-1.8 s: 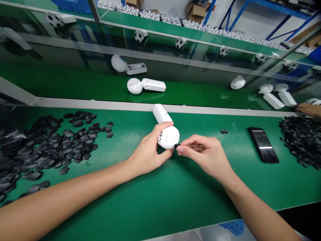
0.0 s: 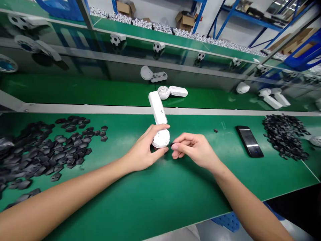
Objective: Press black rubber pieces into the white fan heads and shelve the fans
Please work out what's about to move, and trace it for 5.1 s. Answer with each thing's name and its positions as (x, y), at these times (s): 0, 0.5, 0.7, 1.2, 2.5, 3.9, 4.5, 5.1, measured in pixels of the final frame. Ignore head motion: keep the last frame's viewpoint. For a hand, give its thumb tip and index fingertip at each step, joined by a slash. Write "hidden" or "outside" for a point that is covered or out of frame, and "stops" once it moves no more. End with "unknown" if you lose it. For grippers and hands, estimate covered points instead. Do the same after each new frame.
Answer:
white handheld fan: (160, 122) (163, 127) (167, 127) (167, 130) (177, 134) (150, 48) (191, 84) (191, 84)
white handheld fan: (6, 66) (6, 66) (6, 66) (6, 66) (6, 66) (6, 66) (108, 75) (204, 196)
black rubber piece: (172, 144) (168, 147) (170, 151) hidden hidden hidden hidden hidden
left hand: (165, 148)/(167, 130) (176, 157)/(172, 140) (175, 156)/(173, 143) (170, 147)/(170, 133) (179, 155)/(172, 134) (158, 93)/(148, 88) (119, 76)/(112, 78) (198, 220)/(193, 191)
right hand: (172, 148)/(172, 147) (165, 152)/(178, 154) (171, 149)/(175, 149) (213, 131)/(217, 130) (166, 149)/(172, 150) (179, 136)/(177, 139) (185, 133)/(180, 135) (222, 144)/(203, 143)

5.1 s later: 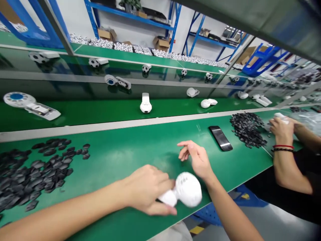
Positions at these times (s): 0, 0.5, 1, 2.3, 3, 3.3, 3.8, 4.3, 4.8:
white handheld fan: (181, 191) (142, 138) (135, 140) (143, 147) (142, 150) (143, 150) (145, 151) (142, 148) (144, 146)
black rubber piece: hidden hidden hidden (159, 142) (158, 153) (158, 155) (157, 156) (161, 154) (164, 139)
left hand: (176, 214)/(173, 190) (152, 145)/(154, 143) (147, 137)/(147, 139) (154, 146)/(154, 136) (154, 152)/(154, 154) (153, 155)/(153, 156) (152, 157)/(152, 158) (145, 138)/(143, 144) (154, 149)/(151, 128)
right hand: (190, 143)/(178, 146) (167, 157)/(170, 139) (168, 147)/(162, 140) (159, 143)/(159, 145) (158, 155)/(158, 154) (157, 156)/(158, 156) (157, 158)/(156, 158) (160, 155)/(161, 155) (164, 139)/(164, 144)

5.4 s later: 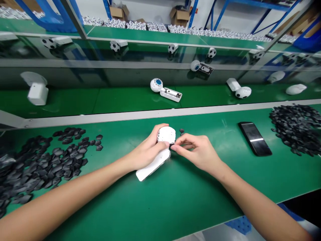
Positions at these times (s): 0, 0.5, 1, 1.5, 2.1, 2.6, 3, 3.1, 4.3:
white handheld fan: (160, 153) (162, 147) (164, 149) (153, 143) (152, 140) (163, 141) (165, 143) (167, 143) (162, 134)
black rubber piece: (172, 147) (172, 147) (173, 148) (161, 135) hidden hidden hidden hidden hidden
black rubber piece: hidden hidden hidden (181, 128) (182, 133) (173, 146) (175, 148) (177, 149) hidden
black rubber piece: hidden hidden hidden (183, 135) hidden hidden hidden hidden (179, 145)
left hand: (168, 141)/(168, 127) (182, 150)/(169, 127) (181, 155)/(172, 129) (166, 142)/(160, 118) (166, 142)/(162, 119) (174, 155)/(168, 125) (183, 157)/(172, 127) (183, 155)/(172, 127) (173, 152)/(169, 126)
right hand: (174, 148)/(176, 148) (172, 149)/(176, 134) (178, 143)/(175, 129) (185, 131)/(179, 130) (184, 130)/(180, 129) (172, 149)/(174, 148) (172, 149)/(181, 151) (176, 146)/(179, 149) (178, 152)/(181, 149)

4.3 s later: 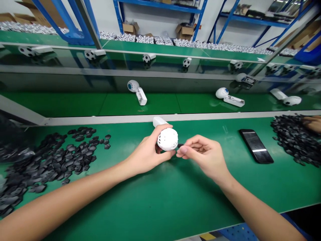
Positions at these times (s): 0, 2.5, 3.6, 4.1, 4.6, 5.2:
white handheld fan: (166, 135) hidden (163, 140) (162, 136) (163, 129) (167, 130)
handful of black rubber pieces: hidden (188, 129) (204, 138) (205, 134) stops
right hand: (179, 152)/(182, 150) (184, 121)/(186, 124) (208, 127)/(207, 129) (189, 134)/(187, 137) (174, 155)/(176, 153) (170, 154)/(177, 158)

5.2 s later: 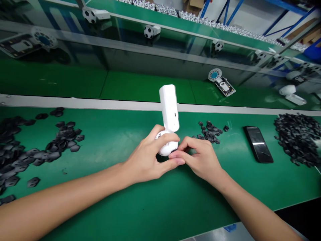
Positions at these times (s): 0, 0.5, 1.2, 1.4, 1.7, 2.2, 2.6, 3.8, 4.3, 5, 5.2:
white handheld fan: (169, 123) (172, 128) (162, 115) (177, 122) (183, 125) (191, 133) (193, 150) (176, 73) (231, 70) stops
white handheld fan: (30, 42) (30, 42) (30, 42) (30, 42) (30, 42) (30, 42) (30, 42) (113, 32) (184, 117) (186, 129) (173, 127)
black rubber piece: hidden (195, 137) (179, 145) (176, 144) (177, 147) hidden hidden hidden hidden hidden hidden
left hand: (181, 161)/(178, 142) (172, 149)/(175, 142) (171, 146)/(167, 124) (172, 150)/(172, 128) (172, 151)/(175, 132) (184, 155)/(179, 136) (180, 162)/(179, 145) (130, 31)/(129, 35) (173, 135)/(171, 123) (188, 126)/(179, 120) (177, 113)/(171, 111)
right hand: (171, 153)/(179, 157) (198, 138)/(196, 135) (182, 151)/(178, 144) (178, 148)/(177, 148) (176, 153)/(178, 154) (173, 154)/(177, 155) (174, 157)/(176, 157) (166, 99)/(168, 85) (195, 92)/(173, 94) (201, 121)/(201, 124) (200, 119)/(198, 123)

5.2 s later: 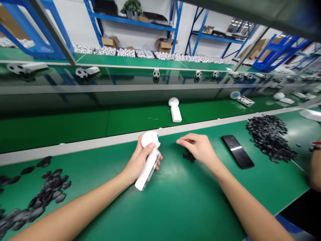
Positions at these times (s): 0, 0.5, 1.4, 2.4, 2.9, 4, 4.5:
white handheld fan: (149, 158) (147, 157) (144, 157) (152, 161) (146, 158) (157, 154) (160, 159)
black rubber piece: (179, 143) (169, 152) (169, 154) (166, 156) hidden hidden hidden
black rubber piece: hidden hidden hidden hidden (186, 146) (170, 158) (171, 164)
left hand: (154, 142)/(153, 138) (156, 142)/(155, 140) (153, 138)/(154, 138) (172, 160)/(164, 141) (162, 148)/(159, 140) (168, 162)/(165, 139) (172, 172)/(169, 146)
right hand: (178, 141)/(179, 144) (171, 155)/(170, 148) (170, 156)/(168, 156) (169, 157)/(170, 155) (187, 147)/(186, 146) (170, 161)/(171, 163) (167, 166)/(175, 171)

